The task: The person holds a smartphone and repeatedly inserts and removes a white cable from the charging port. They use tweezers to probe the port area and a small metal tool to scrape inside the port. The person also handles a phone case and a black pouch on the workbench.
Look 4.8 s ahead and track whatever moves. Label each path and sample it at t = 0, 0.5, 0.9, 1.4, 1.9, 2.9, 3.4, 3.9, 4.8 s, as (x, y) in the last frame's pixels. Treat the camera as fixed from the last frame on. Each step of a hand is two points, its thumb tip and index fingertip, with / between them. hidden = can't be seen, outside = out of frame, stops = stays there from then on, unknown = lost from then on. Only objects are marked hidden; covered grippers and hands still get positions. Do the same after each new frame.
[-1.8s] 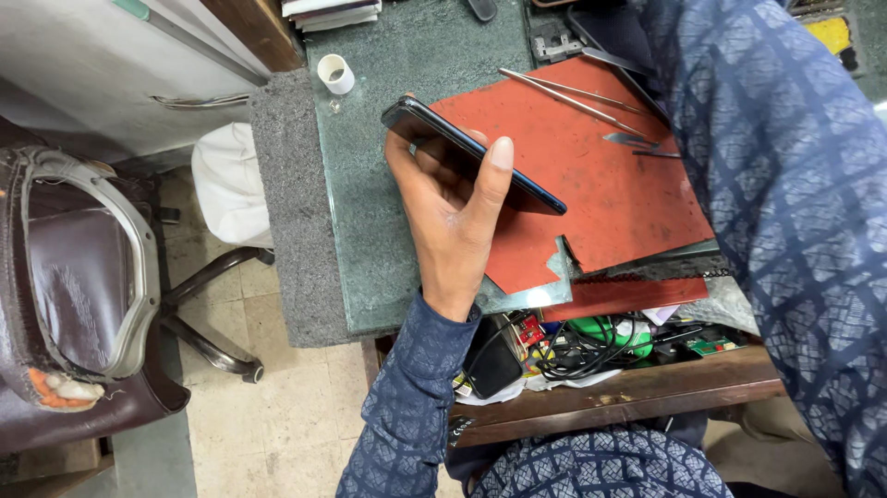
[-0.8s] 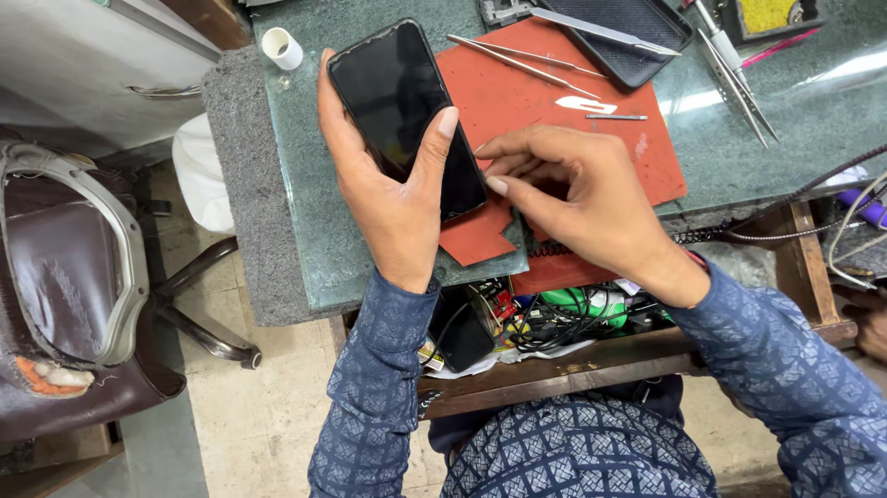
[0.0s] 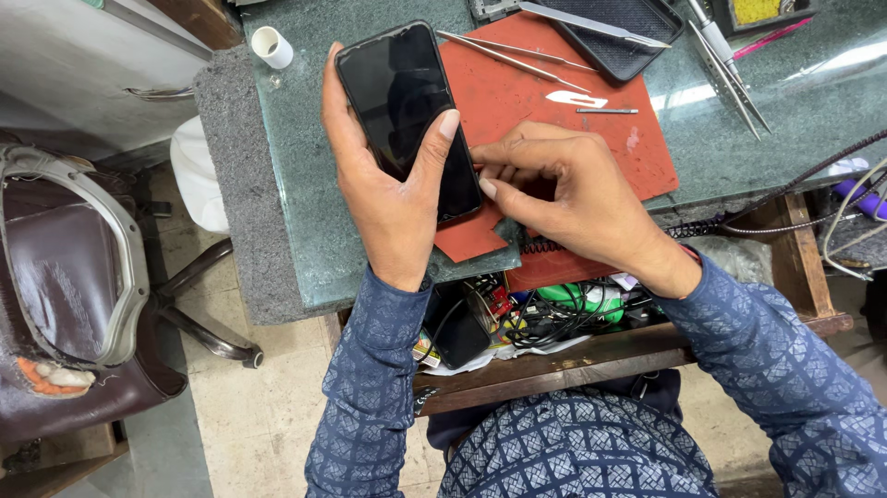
black smartphone with worn screen edge: (407, 123) (419, 126) (414, 127) (413, 130) (416, 134) (437, 157) (451, 209) stops
small SIM card tray: hidden hidden hidden (481, 179) (494, 182) (537, 153) (556, 157) (559, 153) hidden
grey flip wallet phone case: hidden hidden hidden hidden hidden hidden outside outside (592, 43)
left hand: (452, 118)/(342, 63) (461, 123)/(352, 62) (451, 122)/(349, 64) (449, 122)/(347, 66) (448, 120)/(339, 67) (472, 145)/(375, 64) outside unknown
right hand: (490, 189)/(471, 157) (495, 196)/(476, 168) (498, 192)/(480, 168) (492, 188)/(482, 173) (511, 181)/(492, 171) (560, 145)/(544, 142) (593, 144)/(579, 135) (612, 117)/(607, 106) (675, 81)/outside

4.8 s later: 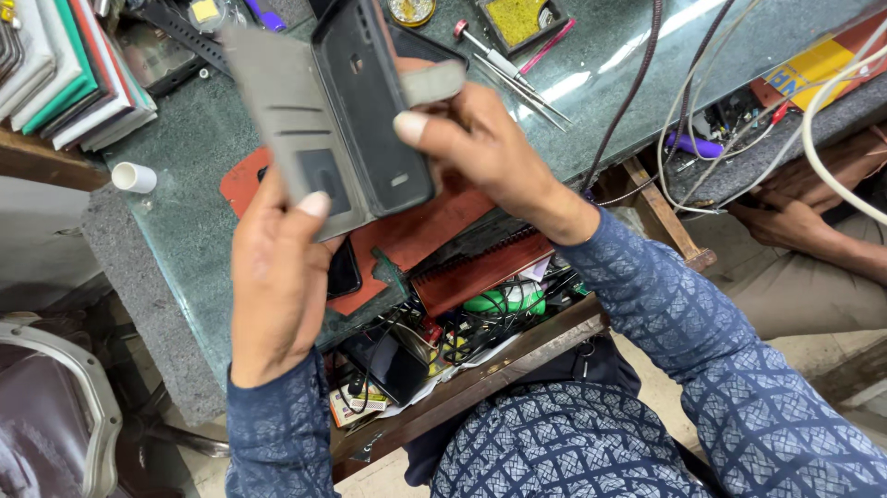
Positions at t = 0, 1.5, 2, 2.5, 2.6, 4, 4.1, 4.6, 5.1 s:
grey flip wallet phone case: (333, 118) (140, 210) (210, 213) (250, 214) (251, 213) (279, 205) stops
black smartphone with glossy screen: hidden hidden hidden (385, 49) (383, 55) (282, 196) (266, 218) (387, 286) (796, 340)
black phone back cover: (427, 53) (427, 53) (427, 53) (427, 53) (388, 80) (305, 193) (293, 209) (394, 282) (795, 339)
left hand: (326, 202)/(309, 136) (147, 294)/(146, 206) (201, 259)/(231, 233) (198, 244)/(221, 275) (196, 243)/(218, 278) (188, 238)/(134, 207) (229, 258)/(174, 201) (331, 309)/(340, 279) (561, 438)/(563, 329)

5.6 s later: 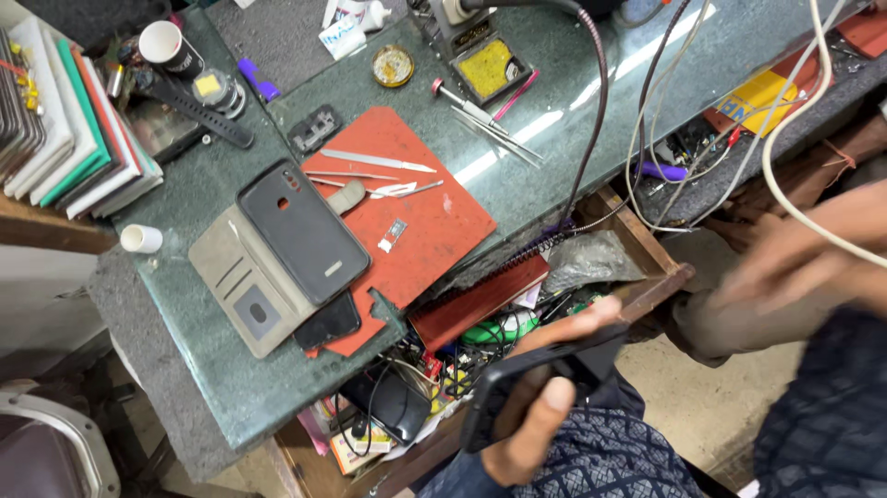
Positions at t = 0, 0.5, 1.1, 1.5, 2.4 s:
black smartphone with glossy screen: (545, 385) (508, 358) (502, 356) (635, 380) (659, 353)
white charging cable: hidden hidden outside (744, 220) outside
left hand: (565, 384)/(587, 316) (521, 346)/(541, 329) (525, 346)/(545, 328) (644, 355)/(711, 358) (693, 347)/(724, 291)

